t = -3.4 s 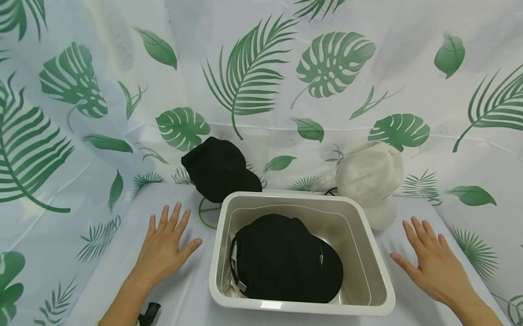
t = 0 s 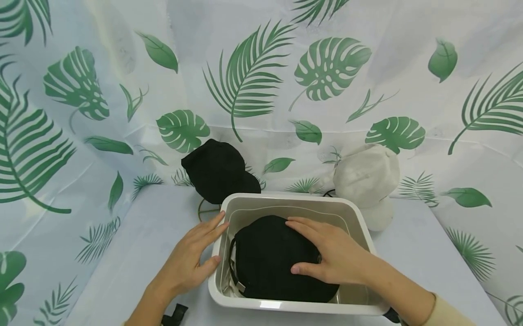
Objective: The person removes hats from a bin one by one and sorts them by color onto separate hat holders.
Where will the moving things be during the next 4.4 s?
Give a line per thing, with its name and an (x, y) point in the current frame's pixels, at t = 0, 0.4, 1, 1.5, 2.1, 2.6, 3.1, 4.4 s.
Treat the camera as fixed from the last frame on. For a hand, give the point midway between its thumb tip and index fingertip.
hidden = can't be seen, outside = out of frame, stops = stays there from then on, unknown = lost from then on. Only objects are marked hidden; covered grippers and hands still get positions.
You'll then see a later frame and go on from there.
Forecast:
black baseball cap with small emblem: (282, 260) (282, 261) (282, 260) (284, 257) (288, 252) (292, 248) (293, 236) (284, 186)
right hand: (297, 243) (296, 246) (302, 243) (305, 239) (312, 230) (323, 227) (320, 212) (317, 156)

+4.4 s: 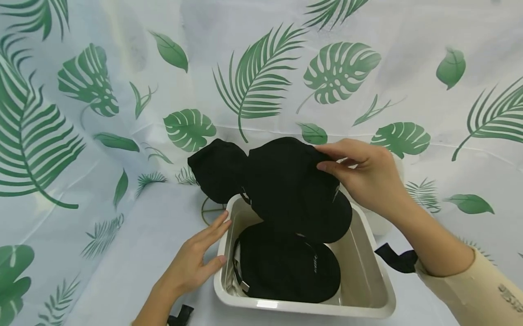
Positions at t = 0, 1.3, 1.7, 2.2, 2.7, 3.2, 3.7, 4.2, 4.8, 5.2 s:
black baseball cap with small emblem: (294, 187) (247, 152) (241, 152) (233, 159) (227, 165) stops
right hand: (327, 159) (268, 120) (260, 119) (251, 128) (244, 139) (241, 148) (244, 148) (261, 145) (291, 151) (305, 163)

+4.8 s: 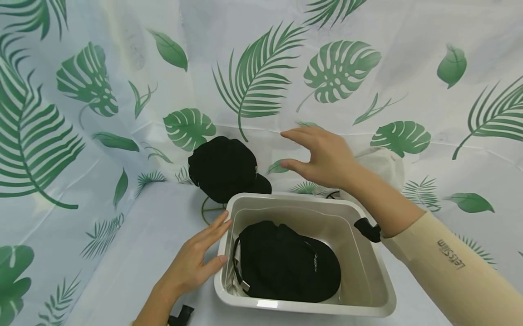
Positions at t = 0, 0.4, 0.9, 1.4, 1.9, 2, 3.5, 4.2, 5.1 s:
right hand: (291, 151) (305, 162) (317, 190) (321, 221) (317, 239) (315, 241) (304, 250) (304, 246) (310, 244)

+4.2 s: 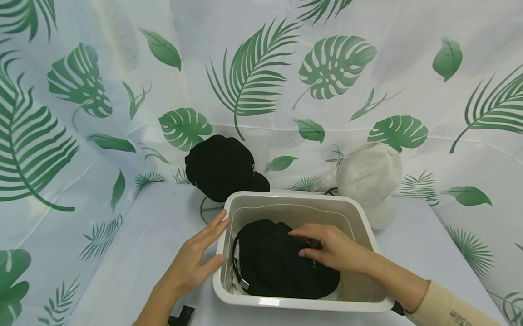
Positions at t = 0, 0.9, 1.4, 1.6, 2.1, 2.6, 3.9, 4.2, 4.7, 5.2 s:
black baseball cap with white script lettering: (284, 260) (287, 259) (289, 256) (291, 252) (294, 248) (296, 245) (305, 219) (304, 207) (296, 191) (288, 171)
right hand: (303, 244) (308, 242) (315, 235) (321, 232) (327, 226) (329, 222) (343, 193) (338, 181) (331, 167) (322, 148)

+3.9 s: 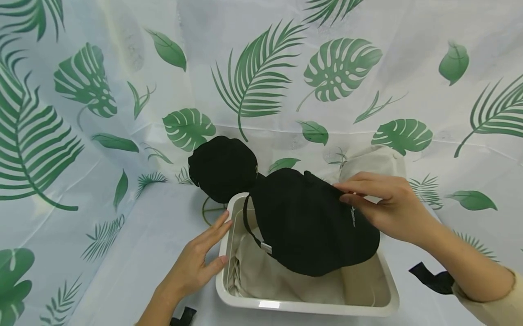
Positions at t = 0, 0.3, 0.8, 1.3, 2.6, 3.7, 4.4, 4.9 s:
black baseball cap with white script lettering: (311, 222) (310, 210) (301, 193) (293, 173) (247, 150) (230, 162) (228, 165) (227, 166)
right hand: (349, 196) (344, 184) (336, 169) (327, 150) (282, 124) (257, 142) (256, 145) (260, 150)

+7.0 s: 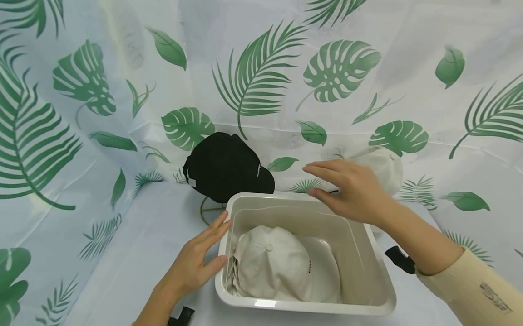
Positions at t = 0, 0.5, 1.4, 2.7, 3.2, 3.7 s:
right hand: (314, 181) (321, 206) (306, 241) (299, 251) (303, 252) (306, 250)

